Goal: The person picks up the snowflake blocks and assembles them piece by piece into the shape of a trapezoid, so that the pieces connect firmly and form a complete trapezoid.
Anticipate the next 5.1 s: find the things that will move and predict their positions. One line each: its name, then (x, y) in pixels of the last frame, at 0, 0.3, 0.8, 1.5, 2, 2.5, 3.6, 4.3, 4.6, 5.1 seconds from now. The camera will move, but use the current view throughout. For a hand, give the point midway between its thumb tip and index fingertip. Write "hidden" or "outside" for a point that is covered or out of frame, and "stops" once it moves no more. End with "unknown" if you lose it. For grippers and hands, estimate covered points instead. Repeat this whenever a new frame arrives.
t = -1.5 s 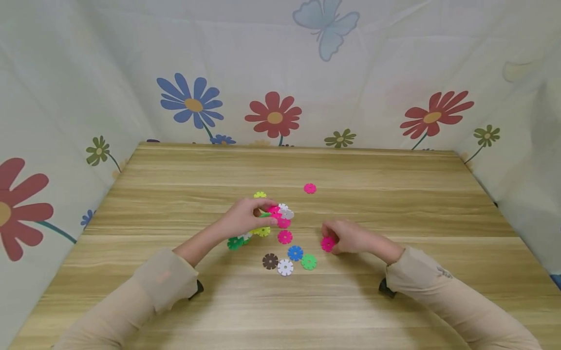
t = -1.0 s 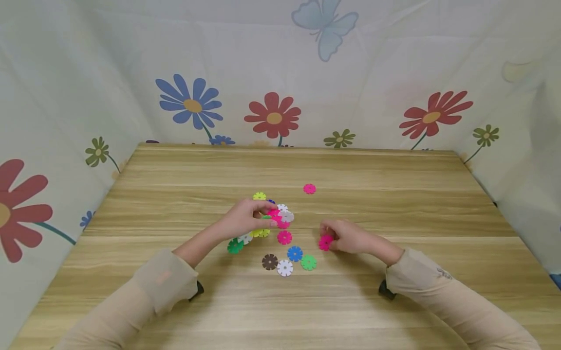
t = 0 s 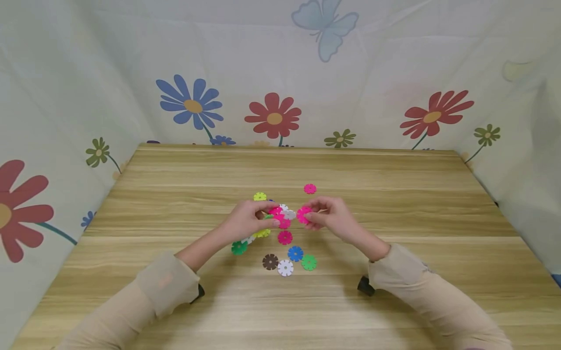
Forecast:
pink snowflake block: (304, 214) (303, 214) (303, 211) (300, 211) (300, 211) (298, 210) (282, 209) (282, 211) (282, 213) (285, 217)
light green snowflake block: (309, 262) (309, 262) (309, 262) (309, 262) (309, 262) (309, 262) (309, 262) (309, 263) (309, 246) (304, 218)
right hand: (298, 212) (298, 211) (298, 206) (297, 207) (296, 206) (293, 206) (300, 250) (305, 260) (306, 244) (301, 217)

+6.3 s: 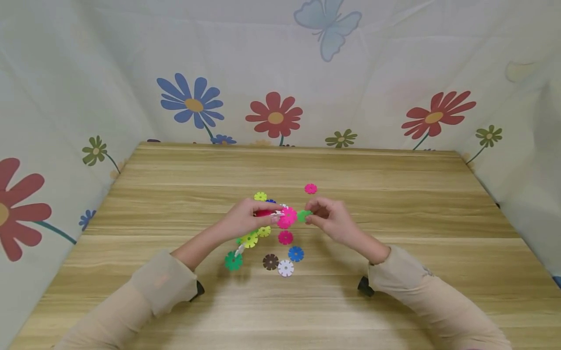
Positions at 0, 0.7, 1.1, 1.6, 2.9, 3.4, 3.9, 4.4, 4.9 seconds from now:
multicolored snowflake block chain: (254, 230) (254, 231) (254, 232) (256, 234) (252, 236) (253, 242) (246, 238) stops
pink snowflake block: (288, 217) (288, 217) (288, 218) (289, 218) (285, 221) (281, 223) (273, 218) stops
light green snowflake block: (304, 216) (303, 216) (302, 217) (302, 215) (297, 220) (292, 217) (285, 214) stops
pink snowflake block: (310, 189) (310, 189) (310, 189) (310, 189) (310, 189) (310, 189) (310, 189) (309, 189) (302, 204)
right hand: (300, 214) (297, 214) (297, 216) (297, 217) (291, 220) (285, 216) (302, 188) (304, 189) (300, 202)

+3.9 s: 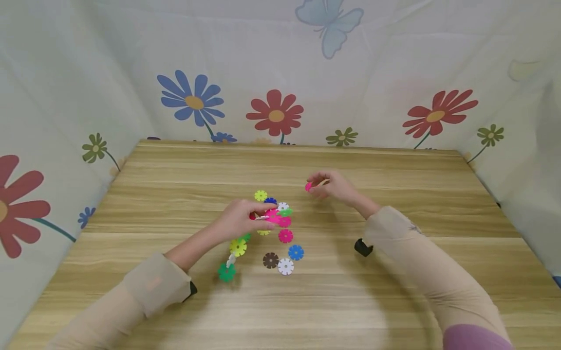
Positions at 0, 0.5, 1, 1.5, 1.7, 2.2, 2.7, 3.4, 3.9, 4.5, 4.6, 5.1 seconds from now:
pink snowflake block: (309, 187) (310, 187) (303, 203) (298, 210) (298, 214) (304, 215) (305, 210) (305, 211) (303, 211) (299, 209) (299, 208) (293, 203)
right hand: (303, 187) (304, 188) (301, 201) (292, 210) (292, 215) (296, 214) (297, 207) (298, 206) (296, 208) stops

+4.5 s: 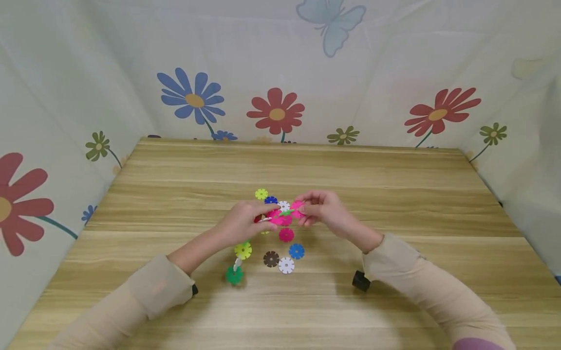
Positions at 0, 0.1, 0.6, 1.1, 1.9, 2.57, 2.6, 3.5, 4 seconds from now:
multicolored snowflake block chain: (250, 238) (250, 237) (251, 233) (242, 229) (236, 234) (237, 235) (237, 235) (253, 236) (261, 237)
pink snowflake block: (274, 217) (275, 216) (272, 213) (260, 208) (259, 221) (259, 222) (259, 221) (259, 211) (266, 212)
light green snowflake block: (286, 212) (287, 211) (281, 207) (269, 202) (271, 218) (269, 218) (269, 217) (263, 202) (268, 203)
pink snowflake block: (298, 209) (298, 208) (292, 203) (279, 198) (282, 216) (281, 217) (281, 215) (269, 194) (271, 193)
light blue snowflake block: (297, 251) (297, 251) (297, 251) (297, 251) (294, 254) (299, 251) (299, 250) (299, 222) (293, 208)
left hand: (275, 217) (275, 216) (274, 214) (262, 209) (260, 220) (261, 221) (261, 221) (261, 206) (267, 199)
right hand: (291, 205) (292, 204) (293, 204) (296, 228) (287, 251) (293, 249) (293, 249) (292, 219) (288, 206)

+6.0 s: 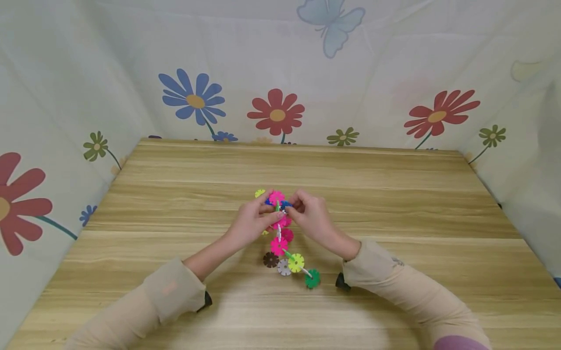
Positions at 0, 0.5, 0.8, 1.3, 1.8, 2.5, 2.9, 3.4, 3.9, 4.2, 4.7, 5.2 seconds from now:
multicolored snowflake block chain: (280, 246) (281, 246) (270, 238) (249, 225) (247, 227) (253, 231) (262, 231) (270, 234) (272, 234) (273, 235) stops
pink snowflake block: (279, 222) (280, 222) (272, 215) (249, 202) (249, 205) (255, 208) (262, 208) (268, 211) (271, 211) (271, 212) stops
light green snowflake block: (278, 208) (279, 207) (272, 202) (250, 190) (250, 192) (255, 195) (261, 195) (266, 196) (268, 196) (268, 197) stops
pink snowflake block: (276, 198) (277, 197) (272, 191) (249, 179) (251, 182) (255, 184) (259, 184) (265, 185) (266, 185) (267, 186) stops
light blue snowflake block: (285, 204) (285, 202) (280, 198) (257, 187) (258, 190) (263, 193) (269, 193) (274, 193) stops
left hand: (274, 199) (275, 199) (269, 192) (247, 181) (248, 184) (253, 186) (257, 187) (262, 189) (265, 190) (265, 191) stops

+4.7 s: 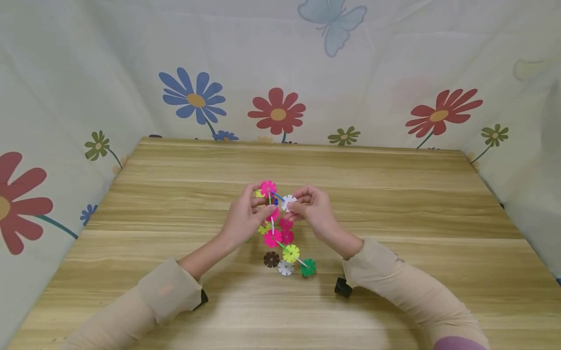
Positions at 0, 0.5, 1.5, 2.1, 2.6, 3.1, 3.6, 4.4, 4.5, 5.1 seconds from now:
multicolored snowflake block chain: (273, 238) (276, 238) (273, 235) (235, 192) (233, 189) (238, 193) (243, 197) (245, 200) (246, 202) (260, 217)
pink snowflake block: (273, 214) (274, 214) (263, 219) (219, 181) (217, 177) (222, 180) (228, 183) (230, 185) (232, 187) (247, 198)
pink snowflake block: (268, 189) (268, 188) (251, 198) (201, 167) (198, 164) (204, 166) (210, 167) (213, 169) (215, 171) (232, 177)
white snowflake block: (289, 203) (288, 200) (275, 204) (225, 164) (221, 161) (227, 164) (235, 166) (239, 168) (240, 170) (258, 181)
yellow snowflake block: (259, 193) (259, 193) (259, 193) (259, 193) (259, 193) (275, 208) (285, 212) (289, 212) (290, 211) (291, 195)
dark blue snowflake block: (274, 202) (274, 202) (274, 202) (274, 202) (270, 204) (289, 212) (295, 217) (304, 223) stops
left hand: (266, 193) (268, 193) (263, 200) (215, 163) (211, 161) (217, 163) (224, 165) (226, 167) (228, 169) (245, 179)
right hand: (284, 200) (284, 197) (277, 201) (277, 195) (257, 207) (272, 213) (277, 212) (284, 211) (285, 211) (288, 195)

